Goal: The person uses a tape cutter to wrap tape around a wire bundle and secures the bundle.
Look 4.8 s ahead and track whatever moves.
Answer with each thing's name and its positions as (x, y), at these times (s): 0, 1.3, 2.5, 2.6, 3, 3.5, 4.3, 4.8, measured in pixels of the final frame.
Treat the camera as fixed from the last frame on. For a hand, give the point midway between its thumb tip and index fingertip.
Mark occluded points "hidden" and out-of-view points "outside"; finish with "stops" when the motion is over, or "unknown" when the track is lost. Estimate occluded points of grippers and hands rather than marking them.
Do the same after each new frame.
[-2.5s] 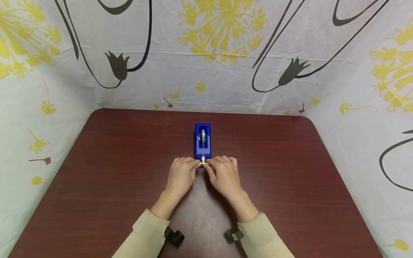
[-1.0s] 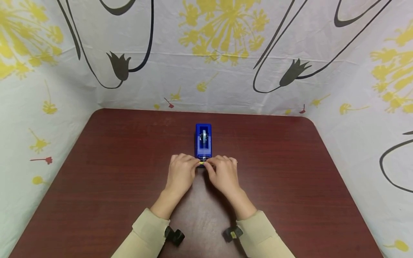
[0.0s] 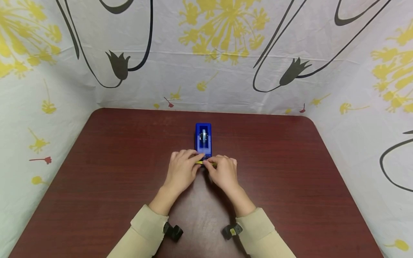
left hand: (206, 160) (206, 159) (205, 165) (206, 165) (206, 166) (205, 165) (203, 169) unknown

